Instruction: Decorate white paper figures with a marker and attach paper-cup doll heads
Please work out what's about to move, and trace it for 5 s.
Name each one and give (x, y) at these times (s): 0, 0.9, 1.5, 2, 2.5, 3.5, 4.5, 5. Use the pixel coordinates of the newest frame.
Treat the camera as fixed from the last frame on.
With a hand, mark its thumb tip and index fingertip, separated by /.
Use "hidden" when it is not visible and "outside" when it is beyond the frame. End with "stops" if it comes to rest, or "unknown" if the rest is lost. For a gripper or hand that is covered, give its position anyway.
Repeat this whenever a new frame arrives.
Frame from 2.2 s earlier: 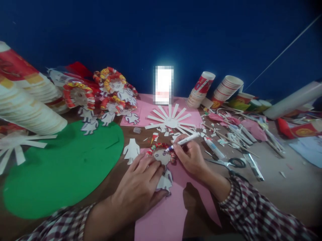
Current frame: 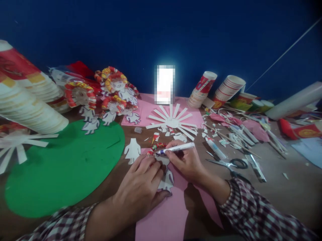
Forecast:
white marker with purple tip: (176, 149) (178, 147) (182, 143) (178, 147) (181, 144) (189, 146) (187, 150) (191, 145)
right hand: (167, 151)/(166, 152) (169, 149)/(169, 152) (172, 145)/(172, 148) (169, 149)/(169, 151) (172, 145)/(173, 147) (178, 148)/(179, 150) (174, 153)/(176, 155) (180, 146)/(181, 149)

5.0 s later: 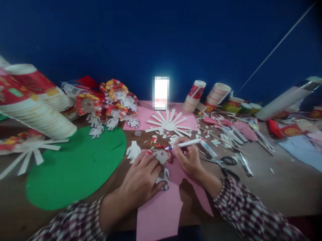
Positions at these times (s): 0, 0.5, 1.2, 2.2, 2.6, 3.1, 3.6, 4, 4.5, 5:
white marker with purple tip: (184, 145) (189, 144) (184, 145) (189, 145) (191, 151) (184, 153) (182, 153) stops
right hand: (174, 145)/(175, 148) (181, 143)/(180, 145) (175, 147)/(175, 151) (178, 146)/(176, 148) (179, 151)/(179, 151) (174, 154)/(175, 158) stops

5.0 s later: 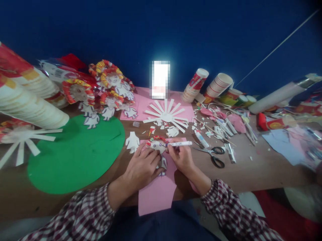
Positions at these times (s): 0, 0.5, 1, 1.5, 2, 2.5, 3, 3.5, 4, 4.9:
white marker with purple tip: (178, 144) (178, 145) (178, 144) (180, 145) (177, 145) (179, 145) (172, 148) (171, 148) stops
right hand: (169, 145)/(169, 148) (169, 146)/(169, 149) (169, 146)/(169, 148) (169, 146)/(170, 148) (168, 146)/(168, 148) (169, 146)/(169, 148) (163, 148)/(163, 149) (162, 148)/(162, 148) stops

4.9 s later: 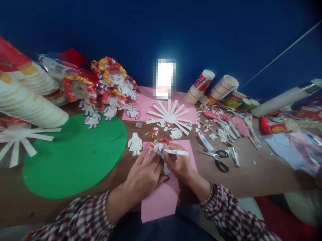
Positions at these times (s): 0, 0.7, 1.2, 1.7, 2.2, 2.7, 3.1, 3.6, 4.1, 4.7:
white marker with purple tip: (174, 152) (174, 152) (173, 152) (185, 146) (194, 148) (195, 158) (203, 171) (192, 173) stops
left hand: (168, 175)/(163, 161) (167, 174)/(163, 161) (168, 175)/(164, 161) (167, 173)/(164, 161) (165, 171)/(163, 162) (164, 171)/(161, 163) (164, 192)/(162, 179) (160, 187)/(159, 172) (160, 187)/(160, 172) (157, 146)/(153, 141)
right hand: (165, 151)/(165, 152) (165, 151)/(165, 151) (164, 152)/(163, 151) (174, 145)/(175, 146) (177, 146)/(177, 146) (177, 154)/(176, 154) (183, 160)/(179, 155) (179, 162)/(169, 153) (179, 160)/(170, 147) (179, 159)/(176, 149)

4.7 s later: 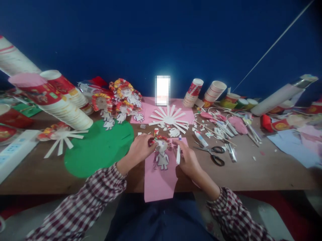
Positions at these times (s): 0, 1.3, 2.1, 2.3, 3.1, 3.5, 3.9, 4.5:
white marker with purple tip: (179, 151) (177, 150) (174, 145) stops
left hand: (157, 142)/(154, 138) (161, 165)/(162, 159) stops
right hand: (174, 150)/(171, 142) (171, 151)/(170, 151) (169, 149)/(170, 150) stops

